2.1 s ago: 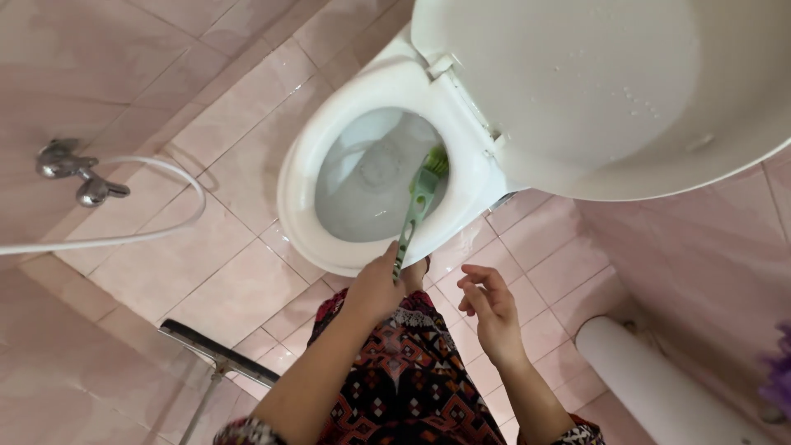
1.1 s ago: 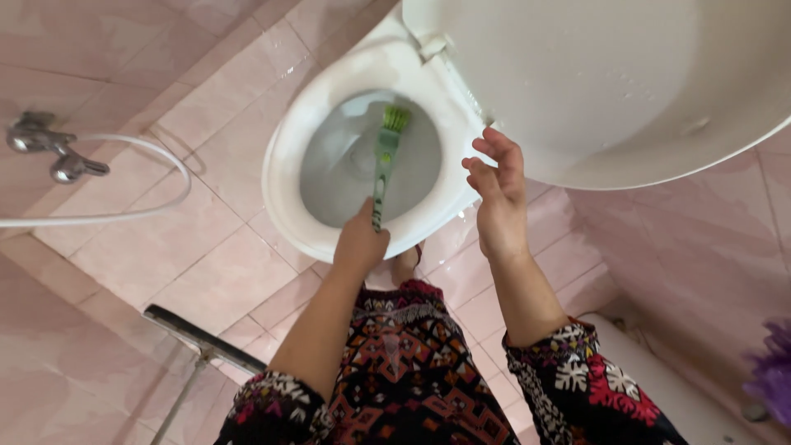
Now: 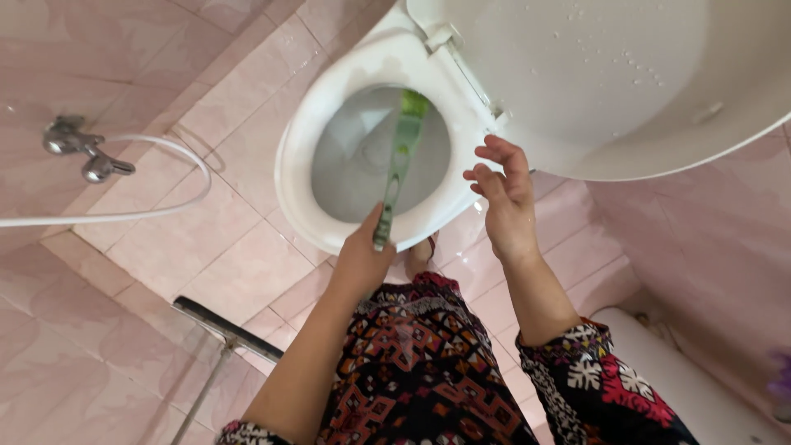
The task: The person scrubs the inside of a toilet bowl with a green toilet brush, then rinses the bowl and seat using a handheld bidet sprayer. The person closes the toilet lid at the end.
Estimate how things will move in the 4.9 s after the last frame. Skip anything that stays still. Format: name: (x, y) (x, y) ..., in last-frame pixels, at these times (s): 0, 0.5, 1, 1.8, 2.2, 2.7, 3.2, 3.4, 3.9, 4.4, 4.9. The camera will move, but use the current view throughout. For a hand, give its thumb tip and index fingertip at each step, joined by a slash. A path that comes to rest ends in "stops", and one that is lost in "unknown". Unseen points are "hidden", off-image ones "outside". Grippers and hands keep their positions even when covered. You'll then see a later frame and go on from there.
green toilet brush: (399, 161) (376, 156) (349, 198) (388, 209) (379, 220) (356, 213) (378, 220) (382, 189) (385, 190) (397, 226) (419, 199)
left hand: (390, 247)/(376, 203) (350, 231)/(348, 187) (377, 256)/(359, 233) (311, 236)/(348, 218) (328, 228)/(347, 220) (312, 233)/(326, 224) (330, 250)/(347, 235) (349, 233)/(360, 210) (377, 234)/(376, 225) (387, 259)/(395, 263) (320, 229)/(321, 210)
right hand: (481, 167)/(486, 138) (485, 167)/(492, 140) (494, 179)/(499, 153) (490, 192)/(504, 164) (491, 197)/(507, 169) (496, 202)/(510, 175) (433, 184)/(442, 158) (428, 191)/(435, 166) (438, 219)/(441, 197) (400, 256)/(409, 241) (466, 250)/(478, 238)

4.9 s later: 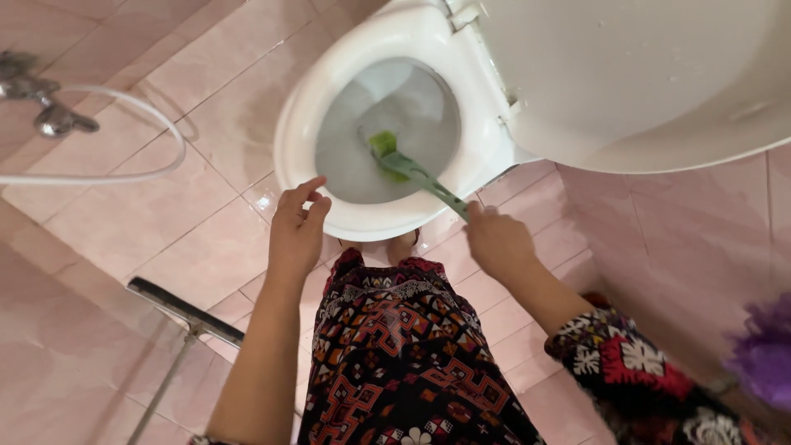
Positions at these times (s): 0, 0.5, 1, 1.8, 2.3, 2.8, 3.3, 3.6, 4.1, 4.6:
green toilet brush: (423, 178) (418, 152) (427, 145) (394, 153) (383, 173) (369, 199) (377, 169) (365, 182) (359, 173) (411, 144)
left hand: (326, 200)/(326, 180) (346, 186)/(342, 158) (339, 179)/(336, 152) (308, 171)/(303, 146) (314, 179)/(309, 155) (324, 183)/(320, 157) (340, 183)/(337, 157) (346, 180)/(342, 154) (329, 187)/(323, 161) (327, 187)/(318, 160)
right hand: (467, 231)/(478, 220) (417, 220)/(426, 203) (447, 222)/(465, 196) (439, 197)/(443, 170) (411, 222)/(411, 191) (413, 249)/(405, 212) (407, 223)/(405, 180) (402, 234)/(397, 197) (411, 234)/(399, 195) (471, 172)/(448, 153)

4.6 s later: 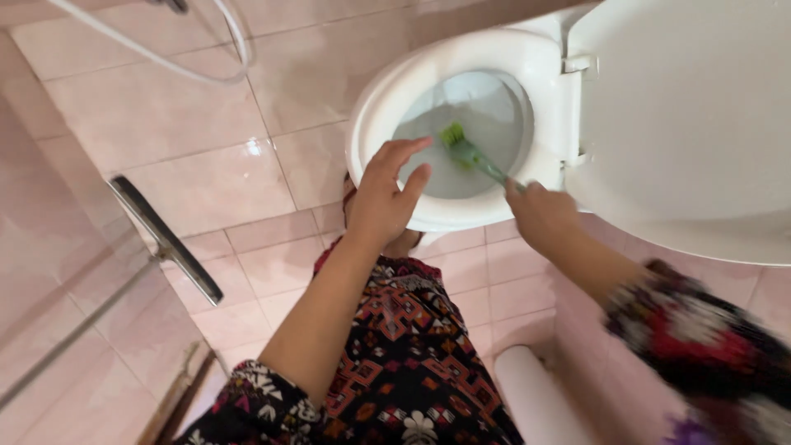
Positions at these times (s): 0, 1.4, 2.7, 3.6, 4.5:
green toilet brush: (482, 163) (495, 131) (462, 177) (473, 174) (478, 181)
left hand: (428, 175)/(428, 147) (410, 197)/(409, 168) (402, 190)/(402, 162) (416, 191)/(417, 164) (425, 177)/(426, 145)
right hand: (527, 213)/(512, 186) (576, 149)/(544, 130) (510, 220)/(508, 188) (514, 202)/(510, 183) (521, 177)/(520, 169)

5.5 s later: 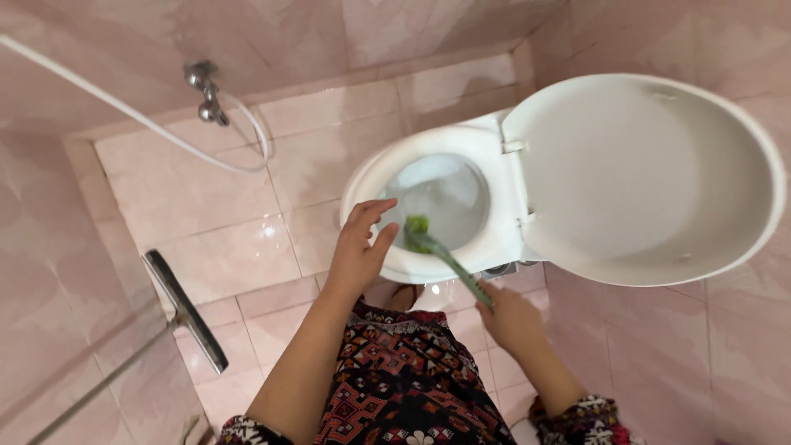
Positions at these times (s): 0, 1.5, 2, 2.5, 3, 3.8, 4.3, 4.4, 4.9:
green toilet brush: (447, 258) outside outside stops
white handheld bidet sprayer: hidden hidden hidden hidden outside outside (217, 233) (299, 280) (427, 353)
left hand: (396, 229)/(397, 203) (424, 111)/(429, 94) (434, 116)/(440, 100) (448, 130)/(456, 105) (293, 168)/(290, 129) (67, 144)/(65, 138) (307, 195)/(305, 160) (349, 223)/(348, 191) (397, 269)/(386, 252)
right hand: (478, 306)/(483, 283) outside (510, 1)/outside (457, 127)/(470, 117) (375, 149)/(397, 122) (25, 156)/(60, 89) (366, 135)/(397, 115) (413, 179)/(437, 159) (446, 244)/(461, 228)

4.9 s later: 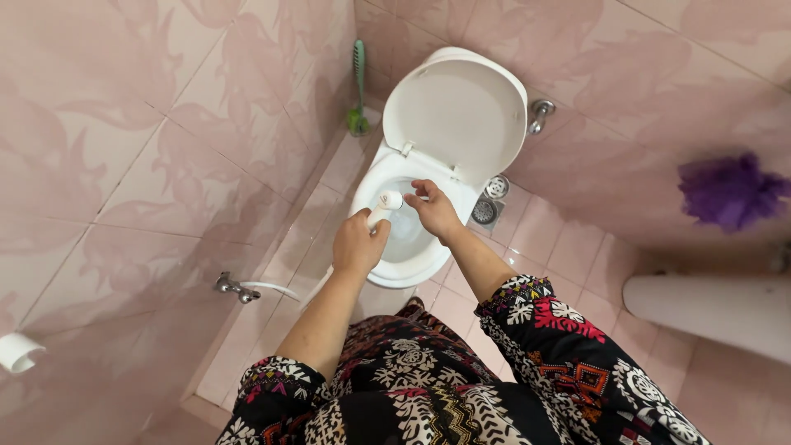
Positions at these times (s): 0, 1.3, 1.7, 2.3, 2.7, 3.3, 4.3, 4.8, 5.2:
white handheld bidet sprayer: (382, 210) (446, 187) (465, 183) (494, 166) (478, 160) (497, 159) (476, 180) (486, 190) (486, 209)
left hand: (382, 223)/(374, 225) (431, 209)/(414, 204) (443, 205)/(428, 196) (467, 191)/(447, 184) (457, 183)/(433, 179) (472, 186)/(449, 178) (464, 208)/(441, 216) (474, 221)/(450, 229) (475, 244)/(450, 247)
right hand: (407, 197)/(414, 185) (508, 200)/(518, 194) (511, 211)/(521, 204) (513, 215)/(521, 210) (520, 218)/(528, 213) (527, 232)/(534, 228) (528, 266)/(527, 264) (489, 233)/(486, 233) (487, 237)/(483, 239)

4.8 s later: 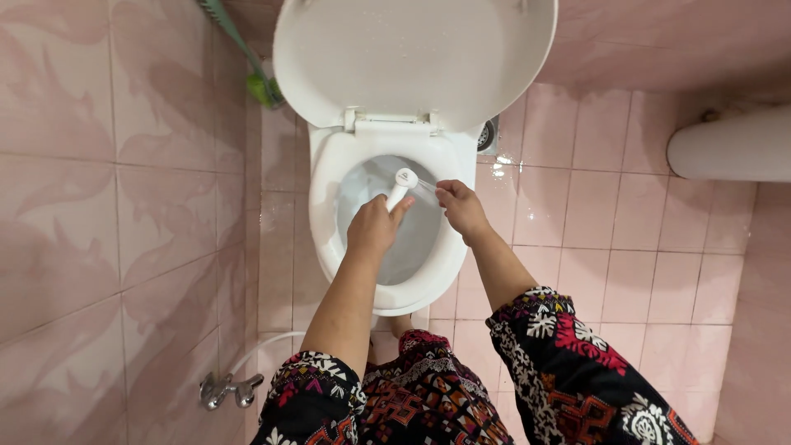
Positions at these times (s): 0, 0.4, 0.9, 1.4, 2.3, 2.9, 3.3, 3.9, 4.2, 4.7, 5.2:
white handheld bidet sprayer: (399, 190) (415, 209) (408, 230) (378, 164) (394, 187) (375, 195) (307, 198) (255, 244) (322, 198) (379, 163) (291, 134)
left hand: (411, 199)/(390, 216) (426, 222)/(400, 233) (411, 245)/(386, 243) (381, 178)/(356, 178) (408, 197)/(383, 211) (375, 212)/(352, 208) (325, 207)/(304, 227) (288, 253)/(280, 258) (355, 207)/(332, 203) (416, 167)/(385, 185) (316, 129)/(302, 137)
right hand: (439, 191)/(437, 187) (439, 194)/(436, 193) (433, 199)/(435, 196) (449, 210)/(451, 204) (464, 199)/(465, 194) (460, 209)/(463, 200) (458, 219)/(461, 204) (514, 80)/(507, 63) (446, 39)/(443, 20) (410, 2)/(405, 3) (368, 134)/(335, 96)

